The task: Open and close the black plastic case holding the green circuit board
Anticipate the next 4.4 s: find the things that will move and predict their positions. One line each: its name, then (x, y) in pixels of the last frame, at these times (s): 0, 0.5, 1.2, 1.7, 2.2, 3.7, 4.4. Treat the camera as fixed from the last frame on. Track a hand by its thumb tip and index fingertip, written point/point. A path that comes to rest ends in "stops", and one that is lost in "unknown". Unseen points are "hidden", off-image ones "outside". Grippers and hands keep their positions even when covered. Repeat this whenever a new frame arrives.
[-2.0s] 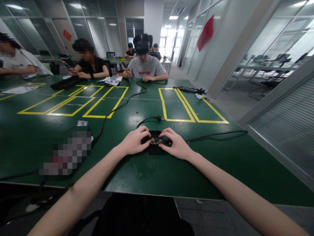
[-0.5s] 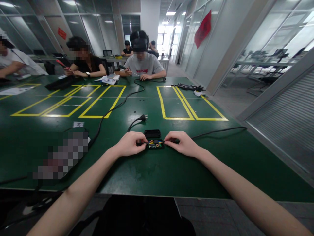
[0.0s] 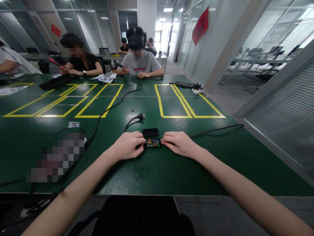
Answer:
black plastic case lid: (150, 132) (150, 132) (153, 136) (154, 143) (154, 143) (152, 145) (161, 143)
black plastic case base: (153, 146) (153, 146) (153, 146) (155, 147) (155, 147) (153, 148) (162, 147)
left hand: (142, 145)/(142, 148) (143, 136)/(143, 136) (146, 136)/(148, 132) (147, 141)/(147, 142) (148, 144)/(149, 143) (158, 152)/(143, 149) (155, 148)/(161, 138)
right hand: (162, 142)/(163, 146) (161, 136)/(159, 134) (160, 137)/(156, 131) (159, 140)/(158, 143) (158, 144)/(153, 141) (157, 146)/(154, 145) (162, 133)/(162, 137)

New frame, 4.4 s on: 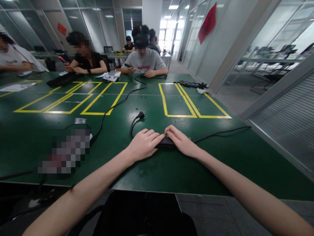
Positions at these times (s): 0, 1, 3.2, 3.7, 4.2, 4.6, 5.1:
green circuit board with power cord: hidden hidden (220, 120) (226, 117) (214, 121) (161, 148) (160, 146)
black plastic case lid: (166, 141) (165, 141) (225, 117) (222, 119) (209, 120) (155, 145) (159, 138)
black plastic case base: (166, 146) (165, 145) (219, 123) (218, 123) (207, 124) (161, 160) (159, 154)
left hand: (158, 147)/(165, 137) (161, 146)/(161, 138) (157, 144)/(158, 139) (157, 144)/(157, 139) (157, 144)/(158, 139) (162, 156)/(159, 143) (159, 156)/(157, 144)
right hand: (166, 131)/(166, 136) (165, 147)/(161, 140) (222, 119)/(229, 114) (220, 117)/(224, 116) (207, 122)/(211, 120) (160, 153)/(156, 148) (168, 148)/(174, 150)

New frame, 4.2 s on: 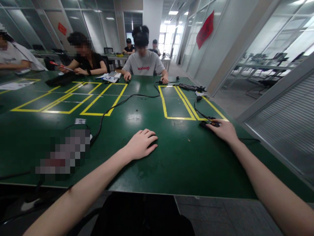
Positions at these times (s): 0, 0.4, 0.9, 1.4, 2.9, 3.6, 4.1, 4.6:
green circuit board with power cord: (212, 123) (161, 149) (160, 147) (156, 147) (157, 141) stops
black plastic case lid: (207, 123) (154, 146) (158, 140) (158, 135) stops
black plastic case base: (206, 127) (161, 161) (161, 155) (161, 155) (161, 155) (158, 146) stops
left hand: (157, 146)/(157, 140) (162, 157)/(159, 144) (159, 158)/(157, 145) (156, 157)/(156, 138) (148, 146)/(144, 144) (148, 145)/(146, 144) stops
right hand: (206, 124)/(210, 123) (160, 155)/(156, 149) (168, 150)/(173, 151) (163, 147)/(164, 148) (167, 141)/(165, 143) (166, 143)/(165, 144) (165, 142)/(164, 142) (163, 138)/(165, 143)

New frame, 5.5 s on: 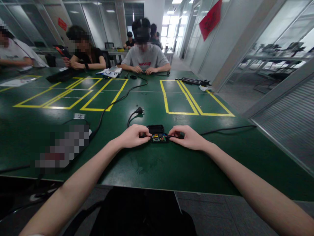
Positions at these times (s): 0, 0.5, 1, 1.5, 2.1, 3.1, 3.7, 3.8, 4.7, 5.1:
black plastic case lid: (156, 129) (156, 129) (156, 129) (155, 127) (158, 128) (159, 134) (159, 134) (159, 134) (162, 139) (164, 136)
left hand: (149, 139)/(148, 140) (150, 137)/(149, 140) (149, 136)/(149, 139) (147, 127)/(147, 126) (150, 129)/(150, 126) (153, 131)/(153, 133) (154, 131)/(157, 131) (154, 131)/(157, 131) (161, 143)/(155, 138) (159, 141)/(156, 135)
right hand: (169, 139)/(169, 138) (170, 137)/(175, 141) (168, 137)/(169, 141) (165, 128)/(162, 128) (165, 128)/(163, 126) (164, 135)/(162, 133) (163, 136)/(162, 136) (163, 136)/(162, 136) (161, 144)/(162, 138) (162, 144)/(161, 134)

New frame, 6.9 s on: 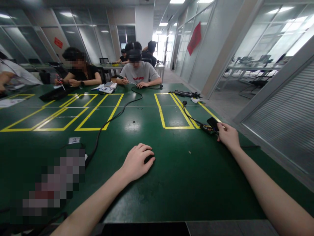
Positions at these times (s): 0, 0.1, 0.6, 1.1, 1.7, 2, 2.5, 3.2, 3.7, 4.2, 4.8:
green circuit board with power cord: (208, 129) (209, 129) (216, 125) (208, 128) (157, 166) (158, 164) (154, 162) (155, 161) (156, 161) (156, 171) (157, 161)
black plastic case lid: (213, 123) (214, 125) (210, 126) (202, 127) (150, 161) (156, 157) (156, 150) stops
black plastic case base: (207, 132) (208, 131) (208, 130) (199, 131) (157, 173) (157, 173) (157, 173) (157, 173) (157, 173) (157, 173) (157, 164)
left hand: (153, 158)/(154, 157) (153, 158)/(154, 157) (153, 159)/(154, 157) (153, 157)/(153, 157) (154, 175)/(153, 162) (154, 176)/(152, 162) (156, 168)/(156, 152) (153, 168)/(155, 157) (148, 161)/(149, 155) (143, 171)/(141, 170) (145, 160)/(147, 161)
right hand: (216, 122)/(214, 125) (217, 122)/(214, 125) (212, 125)/(216, 119) (203, 129)/(204, 127) (158, 174)/(150, 163) (165, 166)/(164, 162) (161, 163)/(160, 163) (161, 162)/(157, 159) (163, 161)/(158, 157) (164, 169)/(168, 170) (167, 161)/(167, 164)

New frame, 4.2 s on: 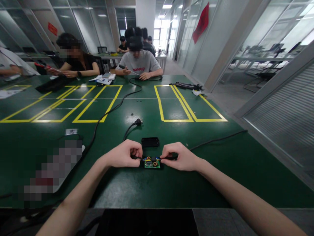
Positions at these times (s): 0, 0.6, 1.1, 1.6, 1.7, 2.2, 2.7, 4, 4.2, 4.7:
green circuit board with power cord: (152, 163) (154, 153) (153, 147) (153, 147) (153, 147) (153, 147) (153, 147) hidden hidden hidden
black plastic case lid: (150, 142) (150, 142) (150, 142) (153, 138) (153, 139) (153, 138) (153, 141) (158, 149) (156, 150) (161, 149)
black plastic case base: (153, 167) (154, 156) (153, 150) (153, 150) (153, 150) (153, 150) (153, 150) (158, 153) (155, 153) (161, 153)
left hand: (140, 162)/(138, 161) (142, 152)/(145, 153) (143, 144)/(144, 146) (144, 139)/(146, 138) (144, 139)/(145, 138) (143, 136)/(146, 136) (144, 135)/(145, 139) (157, 153)/(146, 153) (158, 155)/(146, 154) (152, 154)/(159, 144)
right hand: (161, 160)/(164, 162) (164, 153)/(164, 156) (162, 145)/(160, 147) (161, 139)/(160, 137) (161, 140)/(161, 137) (161, 139)/(161, 138) (161, 138)/(161, 140) (159, 155)/(153, 147) (157, 152)/(156, 152) (162, 139)/(165, 151)

